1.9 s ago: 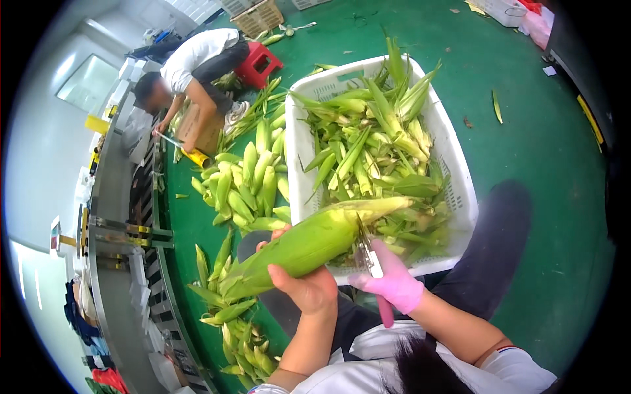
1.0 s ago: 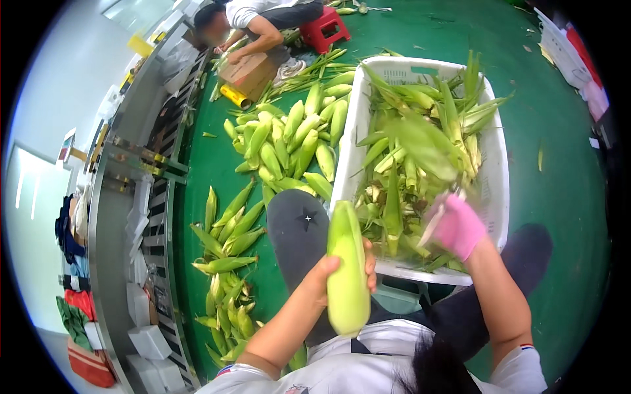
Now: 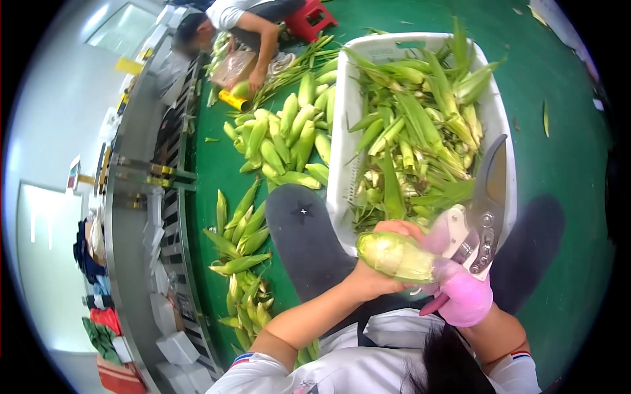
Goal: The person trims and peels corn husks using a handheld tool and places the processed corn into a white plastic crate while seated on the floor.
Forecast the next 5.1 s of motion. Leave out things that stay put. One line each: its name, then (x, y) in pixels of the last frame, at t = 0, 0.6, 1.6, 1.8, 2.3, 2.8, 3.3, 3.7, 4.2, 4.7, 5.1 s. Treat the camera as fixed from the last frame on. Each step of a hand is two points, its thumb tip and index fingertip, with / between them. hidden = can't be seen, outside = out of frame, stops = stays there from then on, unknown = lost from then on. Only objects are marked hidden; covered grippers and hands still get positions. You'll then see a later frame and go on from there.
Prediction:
pruning shears with pink handle: (481, 222) (442, 223) (404, 261) (400, 277) (442, 256) (459, 251) (410, 244) (413, 218) (428, 258) (495, 219) (493, 179)
green ear of corn: (392, 256) (264, 120) hidden hidden hidden hidden hidden hidden hidden hidden hidden
green ear of corn: hidden hidden (321, 327) (283, 313) (363, 272) (389, 275) (337, 190) (351, 213) (372, 205) (389, 203) (348, 248)
left hand: (415, 288)/(403, 233) (254, 120)/(245, 123) (320, 329)/(315, 323) (268, 303)/(292, 290) (359, 268)/(394, 250) (399, 268)/(411, 247) (315, 203)/(298, 156) (329, 240)/(310, 199) (309, 190)/(351, 182) (318, 196)/(352, 177) (334, 192)/(380, 198)
right hand: (430, 266)/(424, 236) (422, 250)/(427, 227) (399, 290)/(398, 268) (388, 308)/(386, 266) (426, 285)/(428, 221) (451, 272)/(450, 247) (396, 273)/(388, 244) (394, 241)/(402, 215) (404, 283)/(406, 272) (465, 206)/(478, 181) (466, 199)/(430, 196)

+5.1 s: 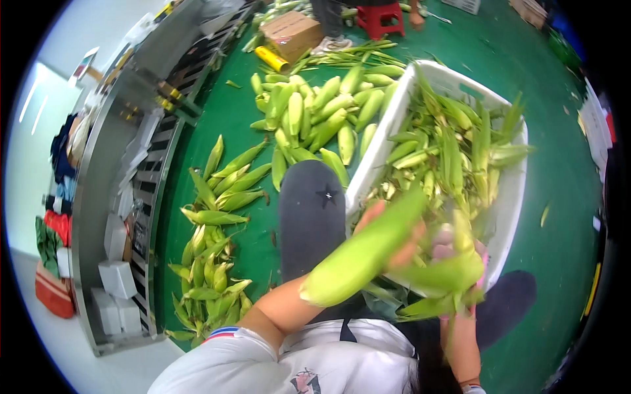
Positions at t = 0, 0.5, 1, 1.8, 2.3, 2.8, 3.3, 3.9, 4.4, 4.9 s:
pruning shears with pink handle: (499, 240) (503, 209) (406, 319) (374, 284) (451, 282) (419, 281) (418, 293) (438, 257) (460, 261) (476, 270)
green ear of corn: (363, 250) (315, 128) hidden hidden hidden hidden hidden hidden hidden hidden
green ear of corn: (262, 307) (262, 307) (262, 307) (276, 258) (386, 270) (401, 176) (376, 221) (369, 257) (399, 255) (404, 274)
left hand: (371, 193)/(411, 216) (294, 95)/(315, 103) (282, 251)/(280, 255) (253, 245)/(297, 247) (404, 255)/(411, 264) (376, 163)/(378, 132) (354, 188)/(383, 194) (386, 265)/(396, 241) (414, 253)/(420, 234) (414, 302)/(427, 264)
right hand: (482, 247)/(453, 232) (482, 218)/(490, 210) (428, 280)/(417, 277) (357, 308)/(369, 263) (436, 303)/(443, 276) (403, 310)/(399, 277) (413, 323)/(396, 297) (448, 249)/(442, 242) (428, 284)/(432, 265) (443, 290)/(443, 270)

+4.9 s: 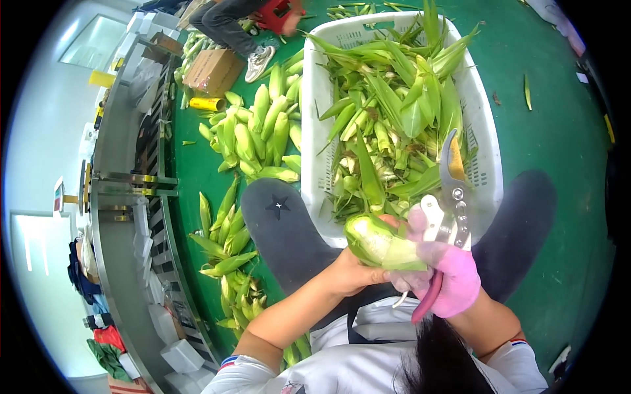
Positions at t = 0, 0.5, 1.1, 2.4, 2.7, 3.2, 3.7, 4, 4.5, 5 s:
pruning shears with pink handle: (452, 209) (449, 208) (467, 192) (450, 194) (441, 200) (425, 209) (404, 219) (414, 208) (426, 201) (415, 194)
green ear of corn: (383, 244) (374, 225) (404, 211) hidden hidden hidden hidden hidden hidden hidden
green ear of corn: (234, 326) (234, 326) (234, 326) (234, 326) (234, 326) (247, 337) (87, 307) (135, 297) (508, 299) (474, 276)
left hand: (392, 274)/(400, 224) (360, 224)/(356, 220) (378, 179)/(402, 186) (233, 83)/(236, 85) (286, 219)/(284, 215) (286, 318)/(283, 314) (216, 294)/(239, 249) (342, 226)/(329, 183) (355, 241)/(367, 212) (340, 265)/(366, 236)
right hand: (418, 250)/(410, 226) (409, 244)/(408, 217) (456, 219)/(439, 196) (435, 215)/(441, 196) (424, 200)/(431, 186) (404, 208)/(404, 192) (394, 256)/(392, 225) (399, 243)/(405, 187) (426, 234)/(433, 216) (424, 226)/(386, 225)

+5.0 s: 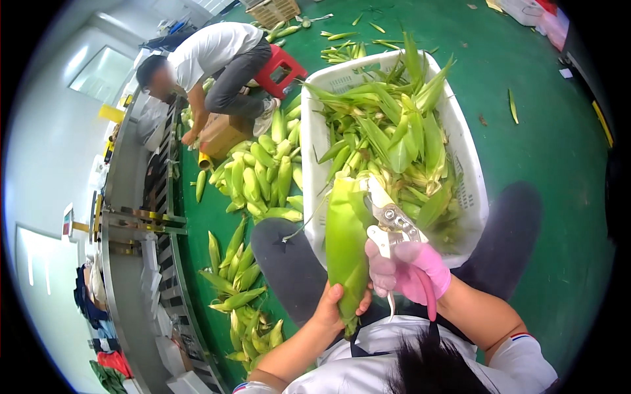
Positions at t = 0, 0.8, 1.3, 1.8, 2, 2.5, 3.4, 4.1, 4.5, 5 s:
pruning shears with pink handle: (394, 223) (413, 220) (424, 238) (438, 238) (444, 229) (455, 208) (428, 208) (399, 219) (386, 223) (390, 248)
green ear of corn: (347, 248) (282, 236) (343, 313) (388, 225) (395, 225) (390, 240) (209, 194) hidden hidden hidden
green ear of corn: (293, 366) (293, 366) (293, 366) (293, 366) (293, 366) (293, 366) (293, 366) (293, 366) (306, 362) (256, 320)
left hand: (338, 289)/(362, 264) (274, 239)/(312, 235) (330, 220)/(361, 203) (396, 228)/(393, 205) (393, 258)/(383, 220) (383, 262)/(380, 221) (270, 182)/(242, 165) (338, 354)/(327, 356) (343, 360)/(333, 367) (287, 315)/(286, 304)
right hand: (402, 248)/(373, 252) (409, 219)/(401, 218) (420, 240)/(388, 249) (419, 260)/(434, 212) (436, 261)/(437, 203) (431, 246)/(428, 236) (405, 240)/(403, 205) (389, 227)/(394, 219) (386, 237)/(384, 228) (383, 279)/(383, 246)

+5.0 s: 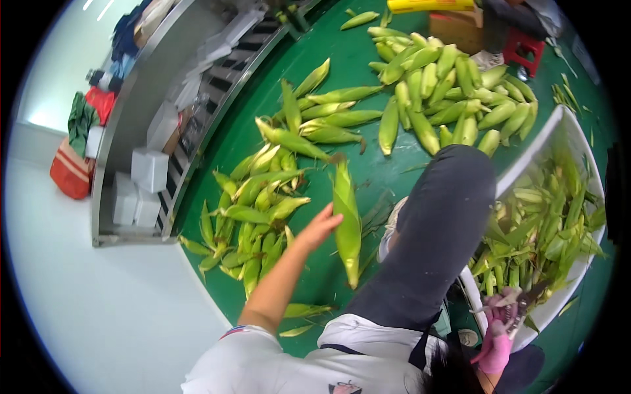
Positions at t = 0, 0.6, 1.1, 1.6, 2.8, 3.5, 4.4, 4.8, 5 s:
pruning shears with pink handle: (519, 307) (514, 313) (511, 309) (483, 355) (555, 331) (536, 309) (521, 311) (513, 297) (542, 273)
green ear of corn: (346, 219) (461, 272) (518, 212) (478, 243) (485, 289) hidden (424, 105) stops
green ear of corn: (302, 310) hidden hidden hidden hidden hidden (331, 280) (444, 164) (510, 224)
left hand: (340, 218)/(343, 203) (484, 301)/(493, 262) (566, 257)/(565, 202) (523, 194)/(538, 232) (504, 334)/(525, 291) (437, 32)/(434, 38) (316, 281)/(330, 279) (435, 223)/(437, 189) (477, 267)/(496, 201)
right hand: (497, 324)/(505, 290) (500, 327)/(511, 301) (503, 324)/(505, 293) (473, 385)/(461, 361) (535, 340)/(544, 316) (520, 315)/(527, 297) (514, 317)/(518, 287) (486, 317)/(516, 268) (518, 297)/(553, 248)

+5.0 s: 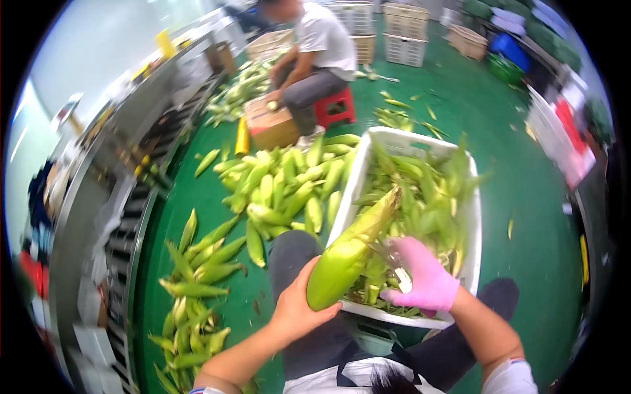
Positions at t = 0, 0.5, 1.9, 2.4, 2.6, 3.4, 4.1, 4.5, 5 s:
pruning shears with pink handle: (396, 266) (427, 285) (423, 304) (446, 299) (416, 308) (443, 265) (443, 299) (466, 278) (472, 271)
green ear of corn: (345, 260) (370, 280) (356, 252) (395, 272) (382, 273) (414, 278) (395, 302) (421, 292) (430, 289)
left hand: (336, 302)/(315, 257) (359, 317)/(360, 280) (332, 272)/(349, 253) (354, 252)/(370, 237) (371, 256)/(376, 248) (410, 288)/(409, 243) (413, 305)/(415, 291) (420, 308)/(424, 280) (430, 303)/(423, 275)
right hand: (388, 295)/(394, 245) (423, 303)/(417, 298) (420, 315)/(417, 310) (420, 323)/(426, 292) (407, 317)/(417, 290) (439, 275)/(446, 261) (439, 314)/(443, 278) (451, 299)/(443, 293) (452, 290)/(448, 276)

